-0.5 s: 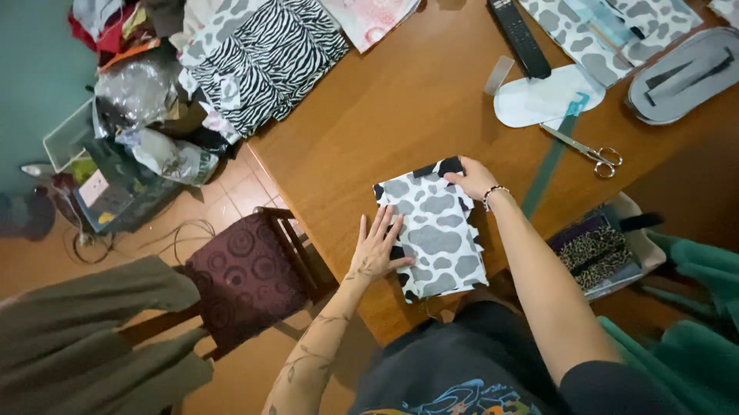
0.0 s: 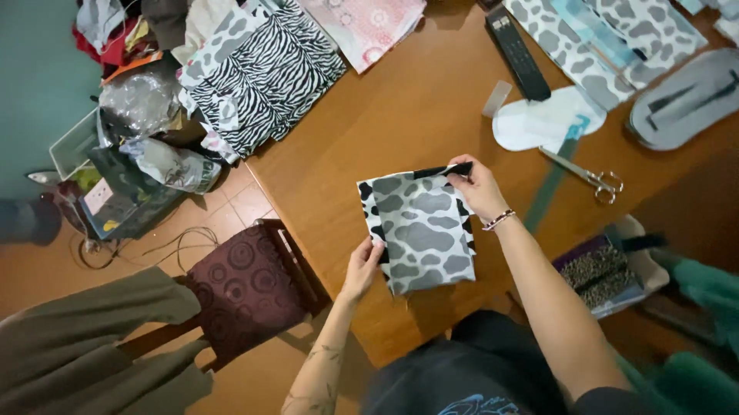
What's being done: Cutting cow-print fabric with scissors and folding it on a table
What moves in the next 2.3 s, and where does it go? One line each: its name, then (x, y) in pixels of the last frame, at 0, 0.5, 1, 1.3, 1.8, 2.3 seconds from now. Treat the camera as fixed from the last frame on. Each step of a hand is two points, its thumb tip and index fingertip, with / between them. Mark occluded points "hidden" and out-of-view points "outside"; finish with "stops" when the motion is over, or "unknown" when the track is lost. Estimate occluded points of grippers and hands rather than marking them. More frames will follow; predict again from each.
folded cow-print fabric piece: (420, 231) (408, 167) (403, 181) (423, 212) (493, 285) (590, 299)
left hand: (378, 242)/(384, 239) (354, 177)/(359, 177) (357, 201)/(363, 200) (378, 222)/(385, 228) (454, 261)/(452, 271) (524, 319)/(526, 300)
right hand: (448, 179)/(449, 165) (448, 103)/(443, 92) (432, 112)/(426, 106) (464, 152)/(460, 145) (560, 267)/(566, 261) (668, 319)/(666, 320)

